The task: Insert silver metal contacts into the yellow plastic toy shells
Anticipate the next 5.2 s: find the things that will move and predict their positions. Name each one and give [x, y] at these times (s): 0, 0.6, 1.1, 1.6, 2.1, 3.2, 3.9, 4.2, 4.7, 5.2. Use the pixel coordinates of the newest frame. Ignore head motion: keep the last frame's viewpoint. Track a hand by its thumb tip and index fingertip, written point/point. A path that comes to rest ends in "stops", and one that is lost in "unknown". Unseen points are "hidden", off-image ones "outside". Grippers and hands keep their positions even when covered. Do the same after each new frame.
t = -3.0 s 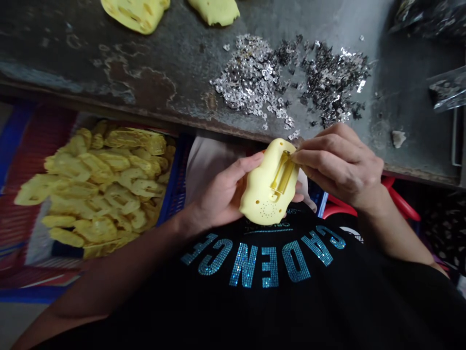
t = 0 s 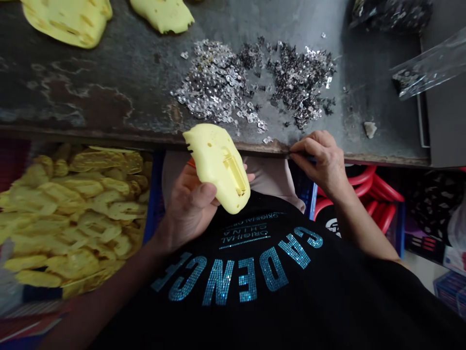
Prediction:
yellow plastic toy shell: [218, 167] [235, 179] [235, 187] [241, 185] [243, 188] [249, 178] [235, 167] [214, 158] [232, 174] [236, 183]
small silver metal contact: [288, 153] [249, 167] [245, 174] [244, 173] [236, 178] hidden hidden hidden hidden hidden
small silver metal contact: hidden hidden hidden hidden hidden hidden [285, 125] [287, 125] [254, 159] [247, 165]
left hand: [209, 180]/[222, 155] [205, 166]/[255, 170] [214, 178]/[256, 179] [220, 166]/[262, 169] [218, 166]/[261, 173] [238, 190]/[244, 175] [219, 177]/[231, 150] [177, 147]/[233, 150] [205, 165]/[244, 157] [205, 169]/[253, 166]
right hand: [291, 151]/[289, 152] [260, 179]/[253, 171] [244, 187]/[250, 166] [239, 186]/[245, 169] [219, 192]/[236, 160] [254, 176]/[257, 147] [293, 128]/[284, 126] [288, 129]/[282, 124] [256, 166]/[257, 164] [254, 176]/[252, 171]

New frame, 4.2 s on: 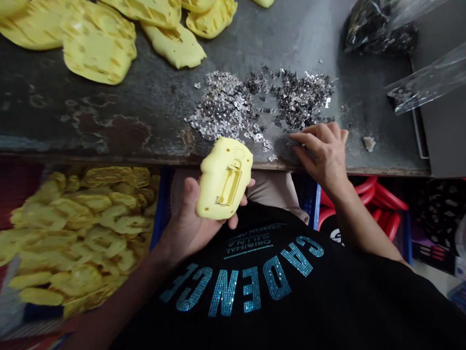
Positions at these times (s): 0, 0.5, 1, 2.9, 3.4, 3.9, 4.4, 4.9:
yellow plastic toy shell: [224, 179] [241, 194] [246, 203] hidden hidden hidden hidden hidden
yellow plastic toy shell: [100, 44] [100, 44] [100, 44] [100, 44] [100, 44] [86, 34] [162, 79] [283, 153]
small silver metal contact: [290, 142] [262, 180] [255, 186] hidden hidden hidden hidden hidden
left hand: [194, 174]/[241, 169] [219, 190]/[251, 176] [219, 194]/[260, 185] unknown
right hand: [291, 146]/[285, 141] [264, 187]/[265, 184] [262, 196]/[260, 191] [229, 143]/[219, 130] [175, 68]/[160, 68] [135, 52]/[133, 54] [214, 99]/[227, 95] [298, 165]/[301, 157]

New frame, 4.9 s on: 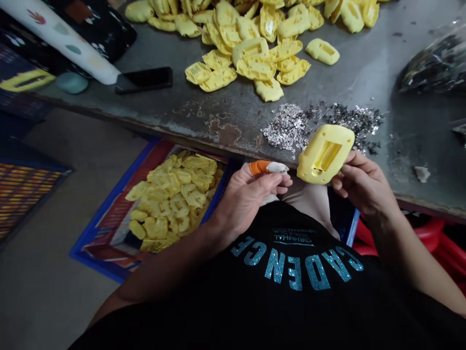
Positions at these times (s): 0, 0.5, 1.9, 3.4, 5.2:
yellow plastic toy shell: [325, 154] [286, 191] [283, 179] [284, 195] [296, 199]
small silver metal contact: hidden hidden [338, 170] [301, 175] hidden
left hand: [286, 174]/[280, 172] [263, 177]/[281, 173] [282, 157]/[293, 166] [287, 168]/[308, 179] [280, 215]/[286, 177]
right hand: [336, 167]/[339, 165] [303, 195]/[299, 195] [340, 172]/[341, 167] [305, 184]/[299, 178] [298, 189]/[300, 188]

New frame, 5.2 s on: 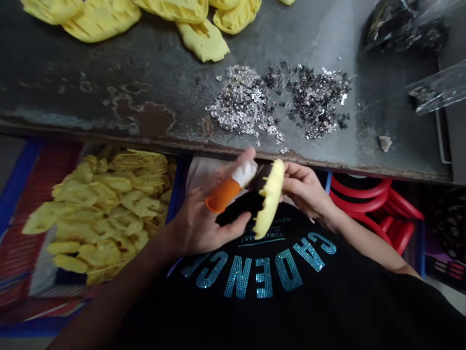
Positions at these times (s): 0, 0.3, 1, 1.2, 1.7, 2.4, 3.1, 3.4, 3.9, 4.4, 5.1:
yellow plastic toy shell: [269, 199] [214, 175] [250, 181] [257, 186] [259, 188] [259, 186] [260, 192] [262, 191] stops
small silver metal contact: [284, 151] [283, 152] [276, 163] [266, 172] [258, 177] [259, 174] [259, 178] [262, 178] [262, 182] [264, 179] hidden
left hand: [254, 220]/[254, 173] [225, 195]/[223, 157] [232, 176]/[260, 162] [239, 180]/[269, 167] [242, 181]/[268, 170] [240, 180]/[264, 167] [240, 178]/[272, 164] [241, 178]/[275, 165] [242, 181]/[274, 168] [241, 183]/[269, 166] [256, 198]/[259, 167]
right hand: [270, 186]/[273, 182] [278, 171]/[277, 169] [282, 170]/[285, 167] [267, 175]/[272, 173] [254, 182]/[267, 174] [271, 176]/[260, 172] [274, 191]/[256, 175] [275, 186]/[260, 177] [273, 195]/[262, 181] [274, 187]/[262, 177] [269, 194]/[259, 157]

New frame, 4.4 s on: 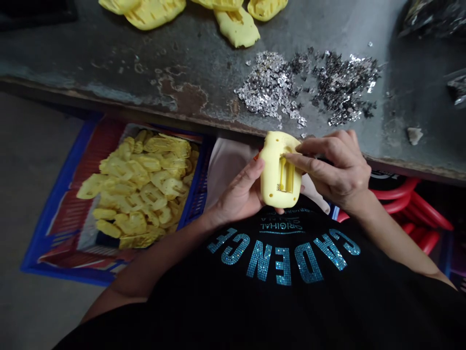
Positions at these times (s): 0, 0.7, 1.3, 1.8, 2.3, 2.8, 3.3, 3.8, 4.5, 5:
yellow plastic toy shell: [282, 170] [284, 169] [302, 169] [301, 159] [227, 146] [229, 134] [255, 147] [267, 151] [276, 166] [281, 170]
small silver metal contact: hidden hidden hidden hidden hidden hidden hidden [319, 135] [301, 152] [294, 157]
left hand: [264, 154]/[288, 148] [277, 170]/[279, 147] [289, 199]/[297, 160] [293, 193]/[299, 160] [201, 134]/[244, 131] [202, 106]/[243, 118] [232, 121]/[273, 132] [251, 122]/[282, 135] [268, 135]/[291, 137] [275, 143]/[298, 146]
right hand: [292, 166]/[282, 154] [288, 168]/[283, 131] [304, 171]/[321, 127] [303, 166]/[316, 125] [298, 127]/[295, 122] [304, 106]/[299, 108] [322, 136]/[322, 142] [327, 135]/[323, 136] [304, 153]/[302, 158] [300, 164]/[299, 166]

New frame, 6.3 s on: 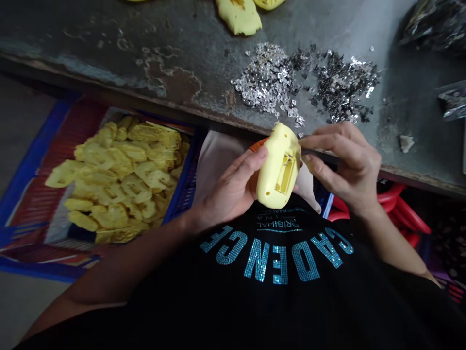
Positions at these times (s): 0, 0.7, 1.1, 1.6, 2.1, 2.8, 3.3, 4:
yellow plastic toy shell: [279, 166] [293, 157] [256, 137] hidden hidden hidden hidden hidden
yellow plastic toy shell: outside outside outside outside [213, 137] [267, 166] [268, 165] [263, 164]
left hand: [272, 144]/[286, 138] [278, 186]/[282, 157] [247, 168]/[252, 141] [135, 172]/[96, 155] [202, 155]/[196, 107] [271, 129]/[286, 153] [271, 130]/[285, 151] [265, 130]/[282, 151]
right hand: [301, 160]/[295, 148] [294, 160]/[309, 121] [261, 140]/[259, 95] [237, 11]/outside [241, 142]/[240, 141] [329, 127]/[328, 127] [329, 130]/[326, 128] [316, 129]/[317, 133]

